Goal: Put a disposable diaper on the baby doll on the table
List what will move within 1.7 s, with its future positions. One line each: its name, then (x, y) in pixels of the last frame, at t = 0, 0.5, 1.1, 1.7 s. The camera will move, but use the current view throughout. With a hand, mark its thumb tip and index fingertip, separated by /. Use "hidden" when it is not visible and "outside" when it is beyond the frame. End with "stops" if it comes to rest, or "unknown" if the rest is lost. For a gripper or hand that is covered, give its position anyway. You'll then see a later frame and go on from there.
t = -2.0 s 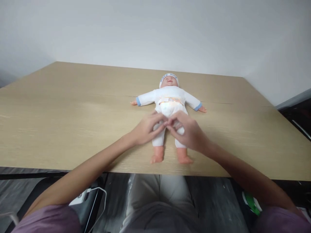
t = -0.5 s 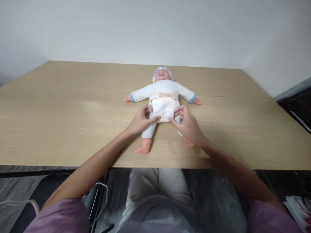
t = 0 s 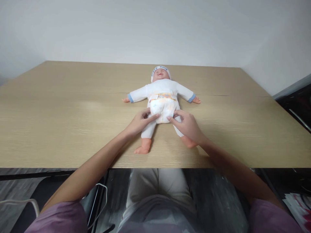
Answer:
baby doll in white outfit: (162, 99) (162, 98) (163, 99) outside
white disposable diaper: (163, 109) (163, 108) (164, 109) outside
left hand: (160, 115)/(159, 115) (153, 114)/(151, 110) (147, 98)/(143, 89) outside
right hand: (168, 117)/(172, 120) (177, 121)/(176, 118) (179, 95)/(181, 93) (196, 196)/(186, 188)

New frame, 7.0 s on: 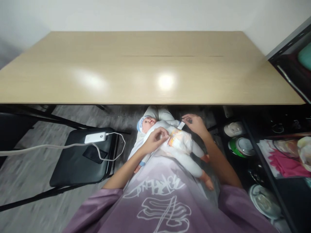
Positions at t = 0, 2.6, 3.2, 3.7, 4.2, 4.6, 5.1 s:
baby doll in white outfit: (169, 138) (156, 148) (156, 149) (154, 150) (155, 152) (154, 161) (165, 114)
white disposable diaper: (180, 141) hidden hidden (166, 114) stops
left hand: (170, 137)/(168, 137) (177, 178)/(170, 165) (176, 180)/(171, 164) (176, 181)/(172, 164) (155, 162)/(153, 152) (135, 151)/(123, 142) (145, 103)/(138, 91)

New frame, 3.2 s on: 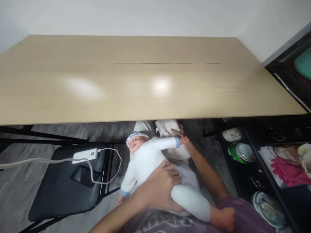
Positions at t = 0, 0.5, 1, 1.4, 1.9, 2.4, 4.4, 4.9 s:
baby doll in white outfit: (156, 172) (155, 174) (158, 182) (158, 198) (168, 137) (164, 124) (158, 60) (158, 60)
white disposable diaper: hidden (168, 134) (168, 134) (168, 134) (168, 134) (168, 134) (168, 134) (169, 141)
left hand: (183, 214)/(176, 191) (184, 215)/(176, 191) (158, 200)/(155, 184) (132, 176)/(118, 167) (143, 123)/(134, 107) (137, 112)/(129, 103) (154, 139)/(152, 137) (175, 139)/(172, 139)

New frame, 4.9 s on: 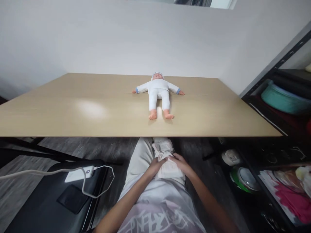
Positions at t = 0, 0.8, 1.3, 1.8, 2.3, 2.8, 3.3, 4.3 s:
baby doll in white outfit: (159, 92) (159, 92) (159, 92) (159, 92) (158, 90) (159, 81) (155, 81) (156, 91)
white disposable diaper: (166, 160) (163, 154) (160, 148) (159, 133) (159, 132) (157, 125) (156, 119) (155, 106)
left hand: (172, 157)/(169, 159) (163, 156)/(161, 153) (158, 159)/(157, 156) (147, 110)/(161, 102) (162, 110)/(167, 111) (163, 80)/(164, 75) (162, 80)/(164, 75) (142, 114)/(146, 107)
right hand: (169, 156)/(172, 160) (167, 154)/(174, 152) (154, 135)/(153, 124) (155, 134)/(152, 123) (154, 134)/(152, 122) (151, 111)/(150, 104) unknown

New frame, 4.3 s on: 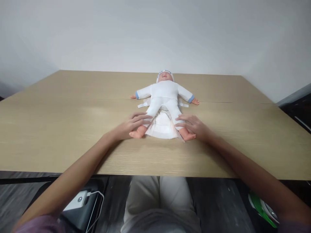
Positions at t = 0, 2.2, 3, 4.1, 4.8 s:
white disposable diaper: (163, 123) (166, 112) (167, 114) (162, 114) (164, 114)
left hand: (145, 133)/(151, 124) (159, 95)/(154, 103) (179, 110)/(176, 100) (144, 114)/(139, 114) (158, 94)/(156, 101)

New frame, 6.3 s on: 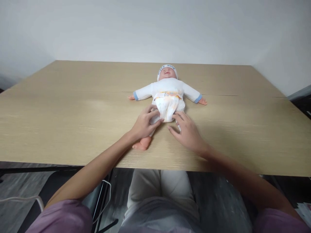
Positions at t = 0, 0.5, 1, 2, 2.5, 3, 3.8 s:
baby doll in white outfit: (168, 97) (168, 97) (168, 97) (167, 102) (191, 135) outside outside
white disposable diaper: (168, 107) (168, 108) (168, 109) (168, 111) (212, 161) outside outside
left hand: (163, 119)/(160, 120) (164, 117)/(154, 113) unknown
right hand: (169, 126)/(169, 121) (173, 118)/(180, 113) (173, 117)/(175, 118) (185, 95)/(189, 88) (199, 119)/(199, 110) (189, 212)/(180, 200) (190, 225)/(189, 223)

